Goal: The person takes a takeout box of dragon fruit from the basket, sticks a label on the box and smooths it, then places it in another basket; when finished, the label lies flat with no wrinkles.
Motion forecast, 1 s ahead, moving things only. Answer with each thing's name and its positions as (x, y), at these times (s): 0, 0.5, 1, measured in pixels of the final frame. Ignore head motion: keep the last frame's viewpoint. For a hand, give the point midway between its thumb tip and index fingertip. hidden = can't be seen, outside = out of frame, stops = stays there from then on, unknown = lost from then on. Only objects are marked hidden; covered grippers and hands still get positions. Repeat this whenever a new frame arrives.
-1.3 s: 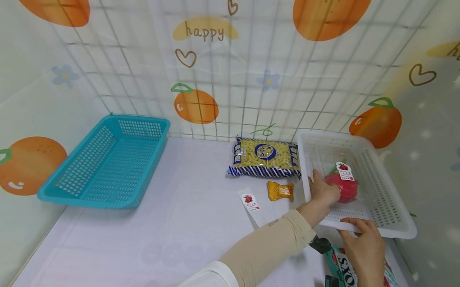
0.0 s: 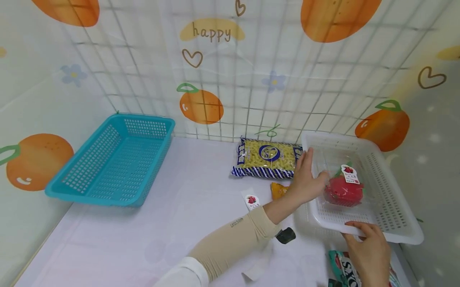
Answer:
left hand: (317, 157) (263, 159) (216, 163)

